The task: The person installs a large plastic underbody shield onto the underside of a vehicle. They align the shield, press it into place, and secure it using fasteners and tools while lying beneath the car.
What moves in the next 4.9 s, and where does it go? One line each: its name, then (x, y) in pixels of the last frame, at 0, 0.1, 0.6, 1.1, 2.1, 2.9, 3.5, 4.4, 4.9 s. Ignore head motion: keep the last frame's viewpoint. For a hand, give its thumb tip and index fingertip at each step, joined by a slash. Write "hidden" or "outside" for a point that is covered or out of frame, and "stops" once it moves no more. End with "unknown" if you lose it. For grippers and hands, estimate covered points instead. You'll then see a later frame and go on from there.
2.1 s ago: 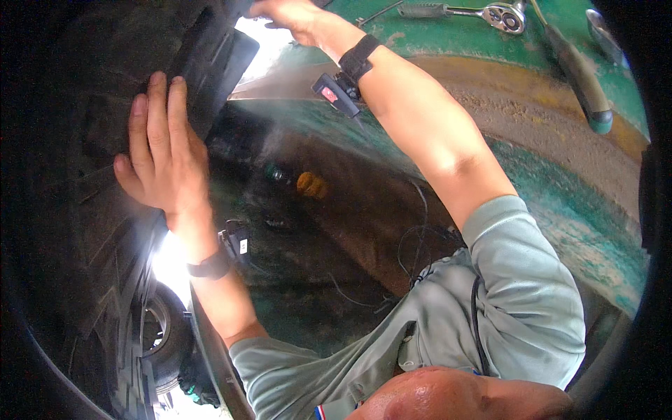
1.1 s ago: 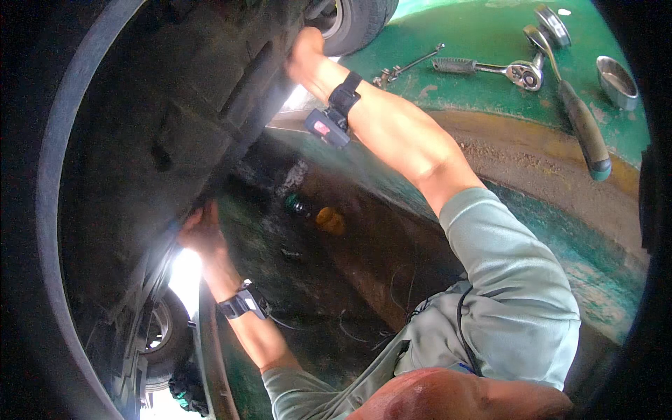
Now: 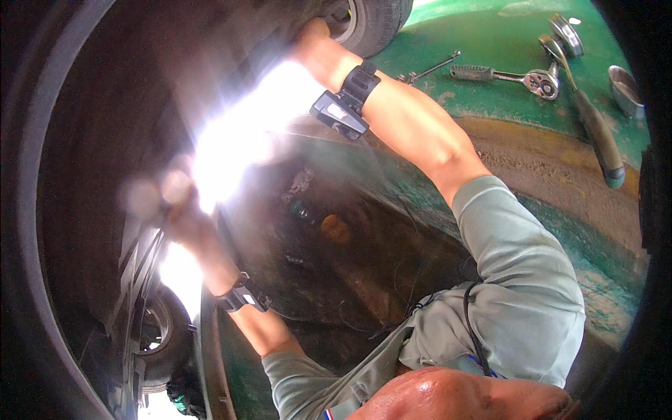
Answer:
large black plastic underbody shield: (142, 121) (137, 127) (155, 154) (197, 105) (177, 127) (146, 180) (124, 298) (119, 293) (133, 259)
left hand: (176, 183)/(179, 176) (171, 189)/(172, 181) (165, 231)/(167, 218) (157, 205)/(162, 194) (135, 314)/(133, 318) (118, 374)/(119, 381) (113, 363)/(116, 364) (120, 362)/(132, 373) (113, 369)/(129, 364)
right hand: (276, 49)/(271, 36) (273, 52)/(267, 40) (288, 35)/(281, 26) (287, 11)/(281, 9) outside/(294, 0) (303, 28)/(297, 33) (153, 317)/(147, 303) (158, 329)/(121, 337) (153, 322)/(109, 315)

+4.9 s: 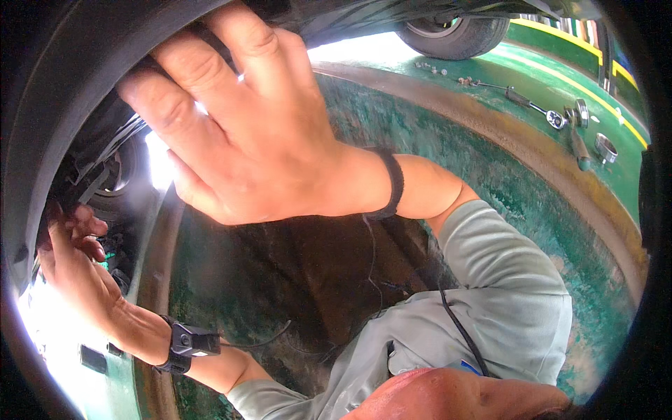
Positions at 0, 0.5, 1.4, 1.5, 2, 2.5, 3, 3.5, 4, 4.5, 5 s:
large black plastic underbody shield: (189, 73) (218, 47) (231, 49) (234, 50) (258, 45) (240, 60) (229, 69) (200, 71) (155, 120) (122, 144) (117, 172)
left hand: (54, 204)/(75, 207) (68, 211)/(76, 213) (280, 57)/(281, 1) (298, 52)/(281, 5) (321, 51)/(300, 42) (321, 69)/(315, 68) (316, 64)/(318, 62) (308, 42)/(297, 2) (105, 186)/(74, 191) (63, 202)/(46, 211) (78, 211)/(70, 220)
right hand: (181, 142)/(149, 85) (398, 34)/outside (404, 15)/outside (404, 16)/outside outside outside outside/(410, 45) (461, 2)/outside (239, 136)/(212, 119) (96, 179)/(86, 147) (91, 187)/(93, 184)

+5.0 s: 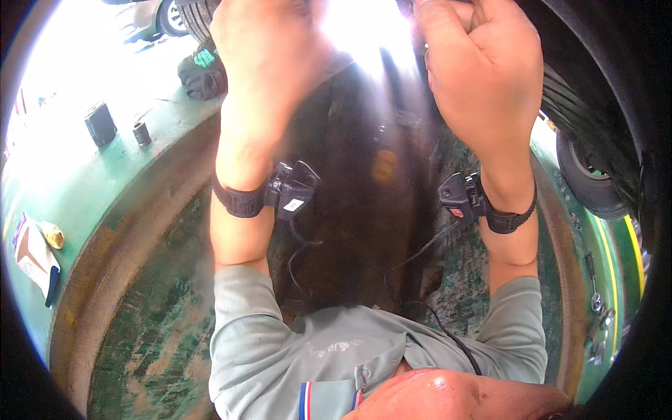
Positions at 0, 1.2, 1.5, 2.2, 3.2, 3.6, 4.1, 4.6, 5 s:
large black plastic underbody shield: (462, 26) (410, 3) outside (403, 27) outside (434, 4) (488, 25) (577, 92) (594, 111)
left hand: outside (341, 12)/(337, 2) (341, 18)/(344, 11) (337, 17)/(335, 12) outside outside (406, 54)/(391, 17) (564, 137)/(567, 112) (588, 141)/(592, 118)
right hand: outside (452, 6)/(458, 39) (454, 10)/(459, 40) outside/(458, 20) outside (487, 18)/(488, 4) (556, 89)/(558, 84) (615, 178)/(612, 174) (620, 180)/(617, 183)

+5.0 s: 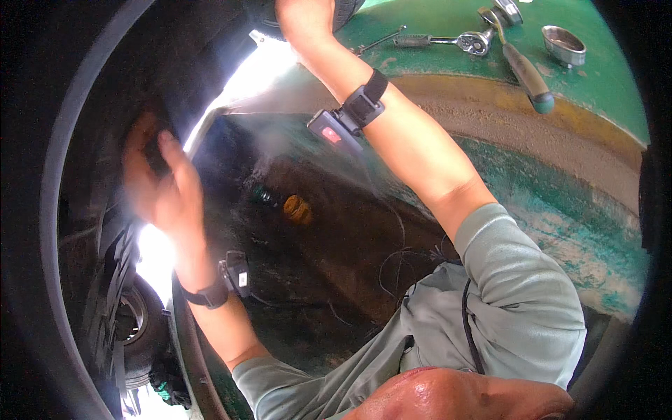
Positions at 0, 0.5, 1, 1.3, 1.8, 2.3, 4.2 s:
large black plastic underbody shield: (147, 100) (126, 118) (132, 84) (129, 101) (120, 117) (136, 97) (168, 240)
left hand: (170, 135)/(146, 121) (272, 18)/outside (272, 12)/outside (228, 87)/(212, 69) (240, 62)/(233, 57) (265, 30)/(267, 24) (133, 321)/(127, 319)
right hand: outside outside outside (265, 24)/(278, 18) outside outside outside

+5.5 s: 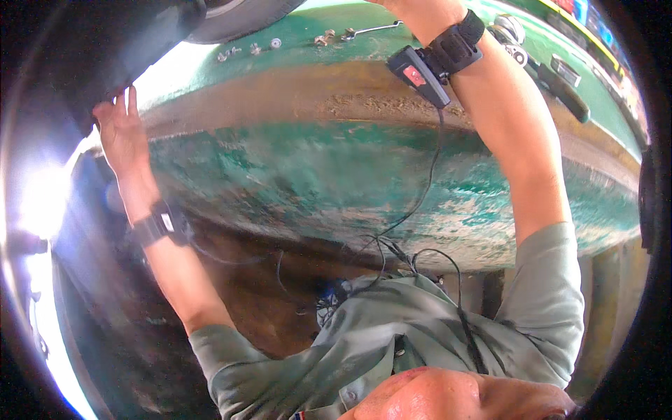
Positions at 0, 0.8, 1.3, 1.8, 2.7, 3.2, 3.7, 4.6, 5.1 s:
large black plastic underbody shield: (63, 79) (97, 20) (114, 33) (117, 10) outside outside outside hidden outside
left hand: (94, 120)/(99, 120) (87, 62)/(78, 57) (102, 73)/(91, 70) (103, 72)/(96, 78) (125, 74)/(124, 70) (132, 79)/(131, 75) (107, 85)/(114, 85) (91, 94)/(102, 84) (108, 90)/(105, 94)

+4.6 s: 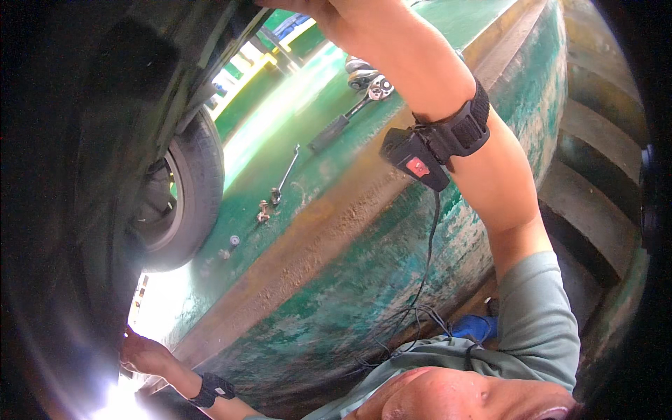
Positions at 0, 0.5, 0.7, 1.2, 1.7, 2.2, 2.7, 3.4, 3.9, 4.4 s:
large black plastic underbody shield: (89, 168) (94, 174) (91, 173) (98, 170) (96, 167) (103, 156) (99, 161) (91, 168) (73, 216) (86, 238)
left hand: (120, 345)/(123, 333) (131, 335)/(130, 339) (133, 339)/(132, 343) (130, 343)/(126, 345) (121, 341)/(117, 343) (120, 339)/(117, 341) (119, 326)/(116, 334) (123, 321)/(117, 322) (113, 320)/(105, 318) (109, 315)/(99, 312)
right hand: outside outside outside (240, 2)/outside outside (260, 3)/outside outside outside (263, 69)/(240, 38) (246, 86)/(215, 62)

